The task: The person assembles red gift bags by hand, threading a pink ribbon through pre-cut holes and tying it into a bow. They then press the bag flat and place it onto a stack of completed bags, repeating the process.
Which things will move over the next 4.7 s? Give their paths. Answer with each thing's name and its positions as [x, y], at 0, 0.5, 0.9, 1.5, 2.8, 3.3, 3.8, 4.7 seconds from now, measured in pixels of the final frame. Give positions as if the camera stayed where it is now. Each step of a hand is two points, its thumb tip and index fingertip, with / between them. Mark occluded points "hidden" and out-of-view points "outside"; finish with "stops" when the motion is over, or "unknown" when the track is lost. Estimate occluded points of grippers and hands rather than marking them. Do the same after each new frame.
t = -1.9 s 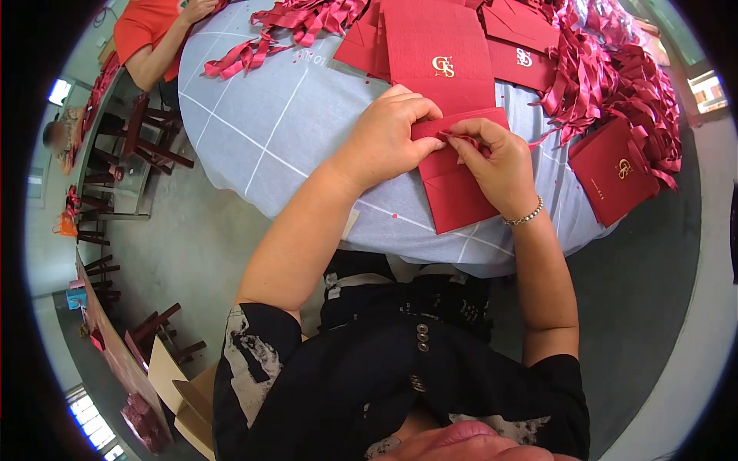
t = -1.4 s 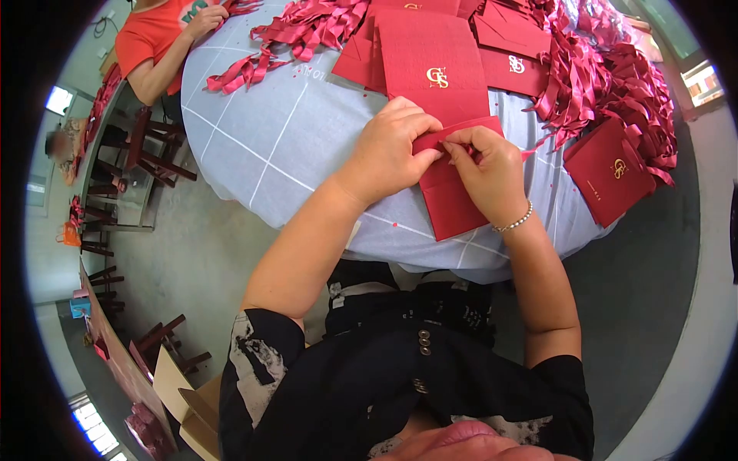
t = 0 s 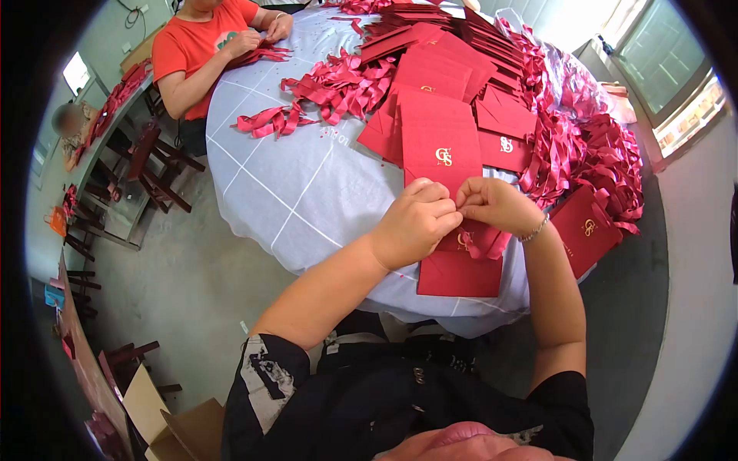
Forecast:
pink satin ribbon: [484, 245] [476, 240] [452, 202] [490, 245] [467, 276] [470, 271] [471, 268] [479, 256]
left hand: [448, 228]/[455, 219] [446, 227]/[452, 216] [436, 220]/[437, 203] [447, 219]/[428, 208] [460, 230]/[458, 212] [462, 231]/[462, 214] [462, 231]/[464, 217] [460, 230]/[464, 224]
right hand: [462, 212]/[459, 207] [450, 198]/[458, 191] [455, 218]/[461, 209] [531, 269]/[532, 264] [478, 231]/[477, 227] [478, 224]/[477, 222] [478, 220]/[477, 218] [486, 216]/[493, 204]

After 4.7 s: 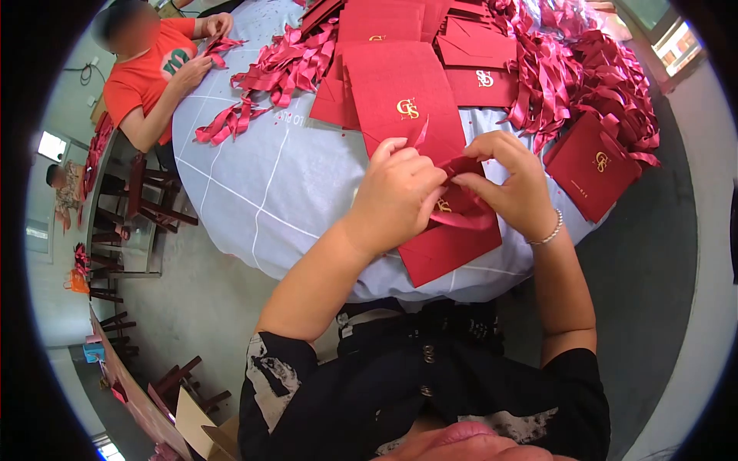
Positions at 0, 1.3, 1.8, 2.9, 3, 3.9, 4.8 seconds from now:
red gift bag with gold logo: [450, 228] [468, 236] [470, 218] [483, 189] [483, 189] [473, 199] [466, 209]
pink satin ribbon: [467, 219] [464, 155] [450, 164] [451, 135] stops
pink satin ribbon: hidden hidden hidden hidden [540, 112] [497, 107] [478, 142]
left hand: [437, 192]/[440, 184] [458, 200]/[458, 198] [451, 184]/[449, 176] [451, 198]/[455, 143] [448, 196]/[456, 146] [435, 190]/[438, 160] [443, 196]/[443, 169]
right hand: [465, 170]/[470, 155] [461, 140]/[453, 141] [494, 224]/[486, 200] [542, 129]/[540, 125] [543, 126]/[540, 124] [495, 128]/[480, 116] [459, 170]/[461, 165]

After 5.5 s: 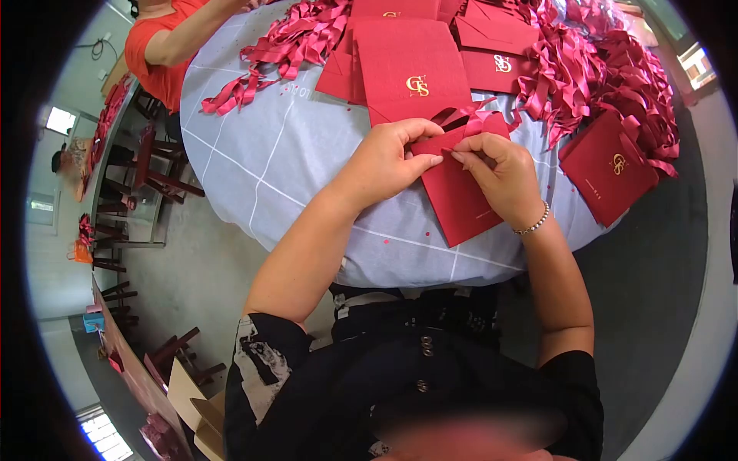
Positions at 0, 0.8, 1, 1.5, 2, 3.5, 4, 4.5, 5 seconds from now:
red gift bag with gold logo: [467, 184] [471, 188] [471, 190] [474, 193] [472, 191] [466, 184] [475, 188] [475, 200] [474, 203]
pink satin ribbon: [507, 124] [506, 127] [510, 126] [496, 120] [475, 143] [503, 165] [513, 172] [477, 187] [470, 190]
left hand: [439, 164]/[442, 139] [442, 166]/[445, 140] [442, 166]/[445, 141] [440, 162]/[452, 139] [442, 164]/[442, 141] [432, 143]/[419, 141] [472, 143]/[459, 124] [474, 170]/[463, 141] [475, 159]/[466, 140]
right hand: [460, 155]/[459, 150] [461, 153]/[459, 146] [459, 155]/[460, 151] [458, 158]/[459, 150] [462, 148]/[465, 136] [585, 181]/[584, 169] [546, 156]/[528, 152] [499, 153]/[494, 146] [496, 155]/[496, 154]

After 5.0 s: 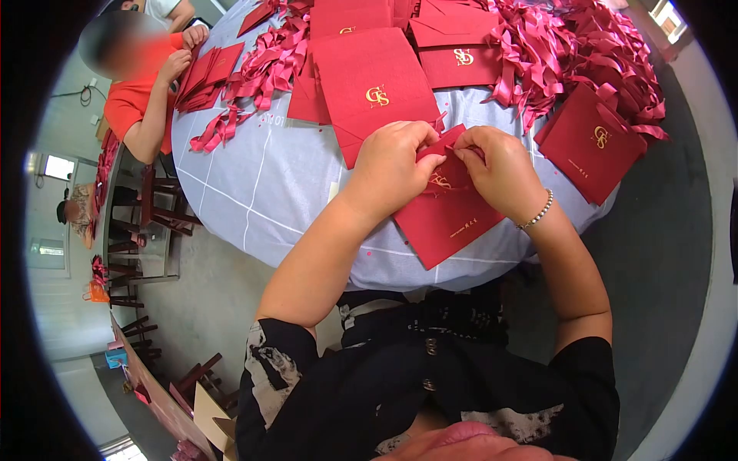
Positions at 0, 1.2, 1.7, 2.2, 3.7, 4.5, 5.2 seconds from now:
red gift bag with gold logo: [446, 203] [444, 214] [448, 220] [471, 215] [594, 146] stops
red gift bag with gold logo: [372, 86] [372, 86] [372, 86] [372, 86] [378, 86] [381, 92] [423, 119]
pink satin ribbon: [452, 189] [464, 181] [492, 196] [465, 204] [618, 119] hidden hidden
left hand: [441, 159]/[429, 141] [438, 166]/[434, 155] [442, 181]/[443, 176] [445, 194]/[453, 185] [409, 140]/[387, 101] [398, 139]/[342, 86] [404, 139]/[358, 82]
right hand: [462, 151]/[463, 150] [463, 156]/[465, 149] [466, 166]/[471, 150] [442, 123]/[434, 124] [625, 170]/[627, 161] [553, 170]/[576, 143] [439, 132]/[465, 66]

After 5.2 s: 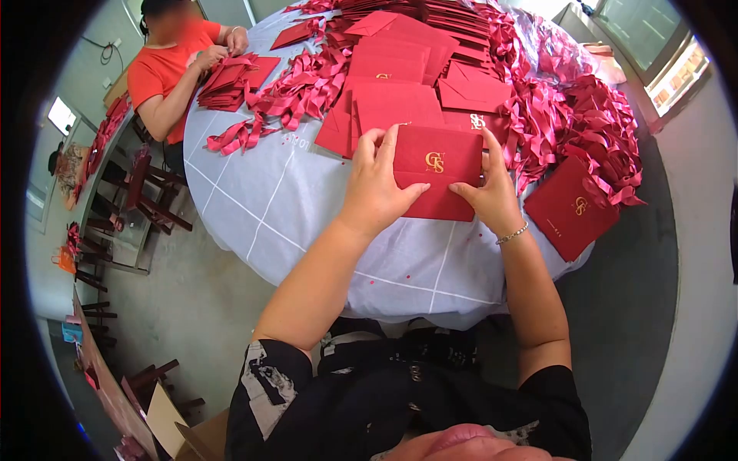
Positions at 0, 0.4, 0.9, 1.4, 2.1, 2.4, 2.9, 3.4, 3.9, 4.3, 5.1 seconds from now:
red gift bag with gold logo: [436, 172] [431, 180] [434, 215] [437, 226] [445, 228] stops
pink satin ribbon: hidden hidden hidden hidden hidden [506, 160] [509, 158] [518, 179] [519, 218] [517, 215] [517, 201]
left hand: [422, 186]/[395, 129] [420, 184]/[405, 133] [428, 203]/[428, 161] [428, 211]/[434, 174] [427, 203]/[419, 186] [428, 199]/[417, 184] [428, 199]/[417, 182] [427, 199]/[418, 181] [427, 199]/[419, 182] [426, 198]/[418, 181] [425, 212]/[423, 182]
right hand: [450, 186]/[481, 132] [451, 186]/[474, 140] [448, 187]/[452, 162] [441, 200]/[449, 181] [492, 163]/[491, 157] [514, 163]/[503, 156] [508, 156]/[508, 149] [522, 160]/[528, 176] [529, 206]/[529, 205] [515, 241]/[518, 228] [456, 215]/[455, 210]

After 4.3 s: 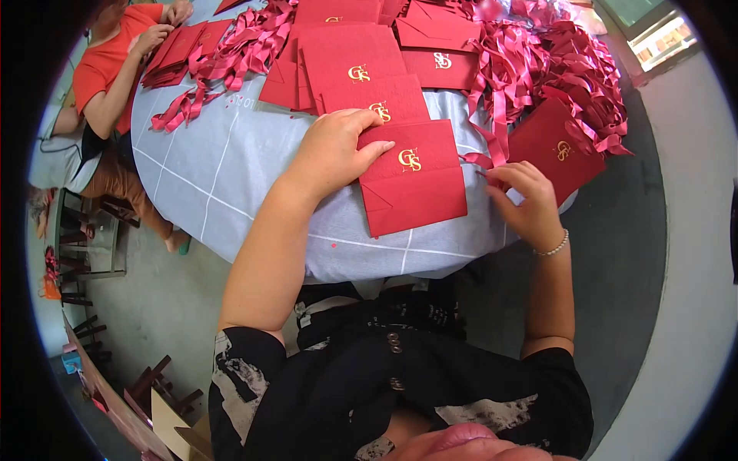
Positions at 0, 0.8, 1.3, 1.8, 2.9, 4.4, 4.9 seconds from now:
red gift bag with gold logo: [412, 176] [410, 179] [402, 182] [408, 178] [419, 198] [415, 174] [423, 192]
pink satin ribbon: [494, 159] [494, 142] [488, 161] [490, 160] [412, 151] [404, 118] [407, 145]
left hand: [386, 144]/[376, 127] [386, 160]/[381, 127] [382, 157]/[379, 128] [379, 151]/[385, 127] [390, 160]/[396, 150] [382, 150]/[380, 134] [387, 156]/[381, 145]
right hand: [493, 188]/[495, 174] [422, 161]/[420, 155] [393, 141]/[396, 140] [394, 138]/[398, 138] [404, 156]/[409, 144] [401, 83]/[405, 77] [411, 151]/[407, 140]

